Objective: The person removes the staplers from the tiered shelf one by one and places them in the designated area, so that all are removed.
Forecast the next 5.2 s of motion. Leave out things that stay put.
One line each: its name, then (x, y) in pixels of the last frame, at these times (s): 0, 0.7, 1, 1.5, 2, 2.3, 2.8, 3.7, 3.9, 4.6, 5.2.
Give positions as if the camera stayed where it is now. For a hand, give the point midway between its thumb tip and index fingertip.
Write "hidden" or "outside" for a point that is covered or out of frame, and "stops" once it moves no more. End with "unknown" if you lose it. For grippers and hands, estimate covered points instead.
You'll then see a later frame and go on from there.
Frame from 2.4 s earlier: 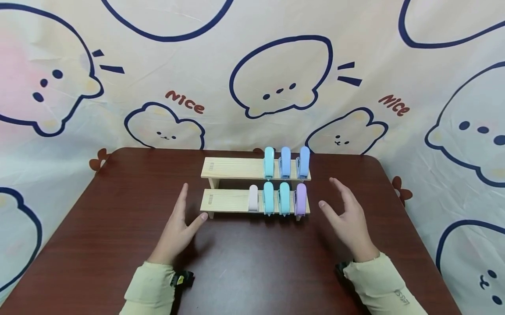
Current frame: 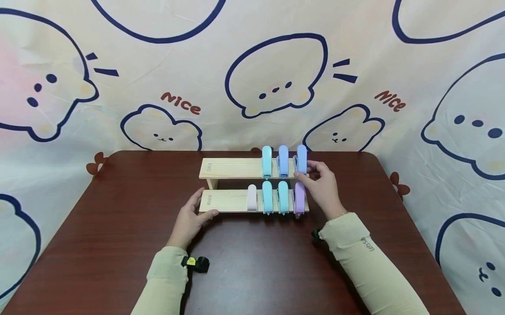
blue stapler: (301, 160) (303, 162) (303, 162) (309, 165) (312, 168) (316, 171) (325, 172) (331, 175) (329, 178) (328, 181) (327, 182)
right hand: (295, 167) (297, 170) (298, 171) (303, 173) (308, 176) (312, 179) (321, 180) (326, 182) (324, 184) (324, 188) (321, 190)

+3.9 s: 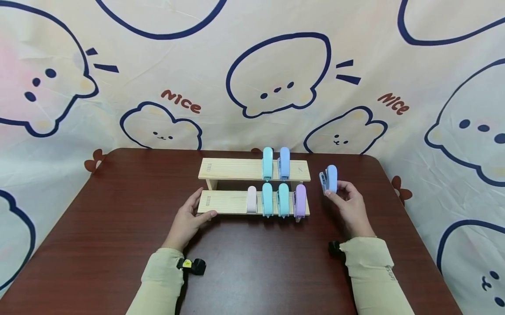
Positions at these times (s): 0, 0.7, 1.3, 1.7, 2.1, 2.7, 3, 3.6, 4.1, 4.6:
right hand: (325, 187) (324, 191) (322, 192) (321, 193) (321, 193) (322, 194) (322, 194) (329, 181) (326, 175) (315, 176)

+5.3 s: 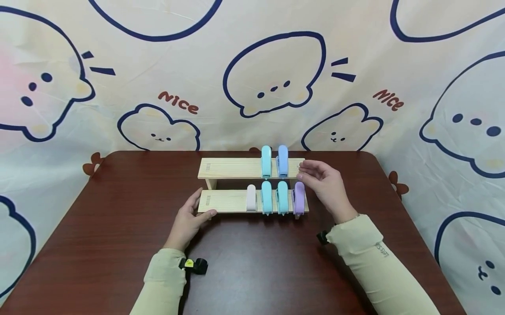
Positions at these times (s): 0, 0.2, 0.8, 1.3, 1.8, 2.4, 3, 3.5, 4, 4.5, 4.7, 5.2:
blue stapler: (282, 160) (282, 160) (282, 160) (283, 161) (283, 160) (286, 161) (295, 161) (307, 162) (320, 168) (331, 169) (336, 169) (346, 169)
right hand: (295, 168) (292, 168) (284, 164) (278, 159) (276, 156) (280, 156) (290, 156) (302, 156) (316, 161) (329, 163) (333, 164) (342, 164)

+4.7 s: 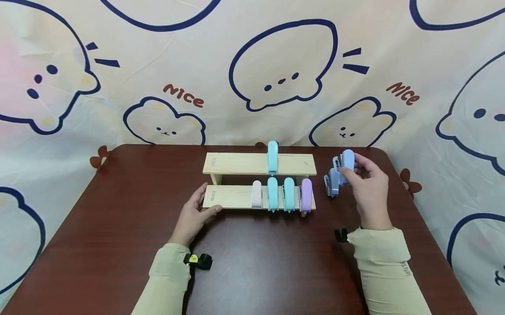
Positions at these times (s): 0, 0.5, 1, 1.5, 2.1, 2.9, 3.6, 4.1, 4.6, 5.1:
blue stapler: (346, 166) (355, 167) (360, 171) (358, 174) (354, 176) (353, 179) stops
right hand: (342, 161) (352, 161) (357, 164) (355, 168) (352, 170) (350, 173) stops

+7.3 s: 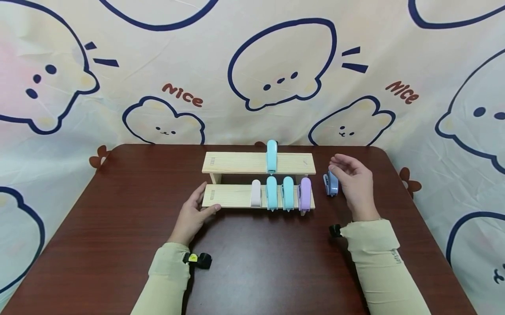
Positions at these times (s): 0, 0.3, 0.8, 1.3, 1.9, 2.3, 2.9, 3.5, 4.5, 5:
right hand: (327, 159) (321, 159) (312, 159) (303, 160) (294, 162) (284, 162) (276, 160) (268, 156) (265, 155) (272, 155)

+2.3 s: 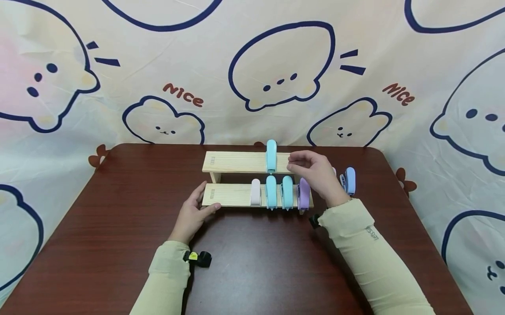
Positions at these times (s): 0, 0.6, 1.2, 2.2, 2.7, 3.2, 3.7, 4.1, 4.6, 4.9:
turquoise stapler: (271, 156) (271, 156) (271, 156) (271, 156) (277, 157) (286, 161) (293, 166) (301, 171) (307, 171) (313, 170)
right hand: (283, 161) (275, 159) (268, 156) (265, 155) (272, 155) (281, 158) (288, 163) (297, 167) (304, 168) (310, 167)

